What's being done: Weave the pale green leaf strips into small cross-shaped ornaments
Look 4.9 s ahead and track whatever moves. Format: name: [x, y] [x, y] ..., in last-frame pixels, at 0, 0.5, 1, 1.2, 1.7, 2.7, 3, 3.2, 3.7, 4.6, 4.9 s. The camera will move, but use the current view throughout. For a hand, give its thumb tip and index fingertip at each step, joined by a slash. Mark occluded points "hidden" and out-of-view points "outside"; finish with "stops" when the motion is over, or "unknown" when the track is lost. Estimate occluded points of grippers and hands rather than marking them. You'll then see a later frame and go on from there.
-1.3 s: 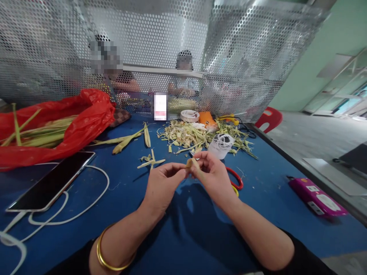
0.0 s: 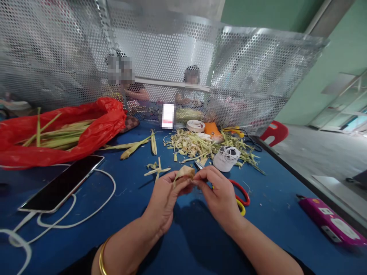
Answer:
pale green leaf strip: [185, 174] [188, 179] [188, 171] [188, 170] [185, 173] [186, 171] [187, 170] [187, 171] [185, 175] [199, 178] [195, 182]
left hand: [195, 178]/[193, 178] [197, 178]/[189, 171] [195, 176]/[190, 170] [193, 179]/[189, 172] [193, 177]/[192, 178] [192, 176]/[191, 176] [192, 176]/[191, 177] [191, 178]/[191, 178] [194, 178]/[191, 181] [196, 177]/[193, 178] [195, 181]/[193, 181]
right hand: [197, 179]/[196, 185] [196, 180]/[195, 179] [197, 175]/[199, 175] [195, 180]/[193, 181] [195, 178]/[195, 185] [196, 180]/[192, 183] [196, 180]/[193, 182] [196, 180]/[192, 182] [195, 181]/[195, 185] [196, 178]/[199, 182] [192, 181]/[195, 184]

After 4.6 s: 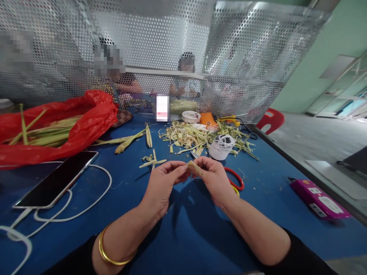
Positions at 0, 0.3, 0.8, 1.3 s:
pale green leaf strip: [193, 167] [190, 170] [183, 166] [187, 161]

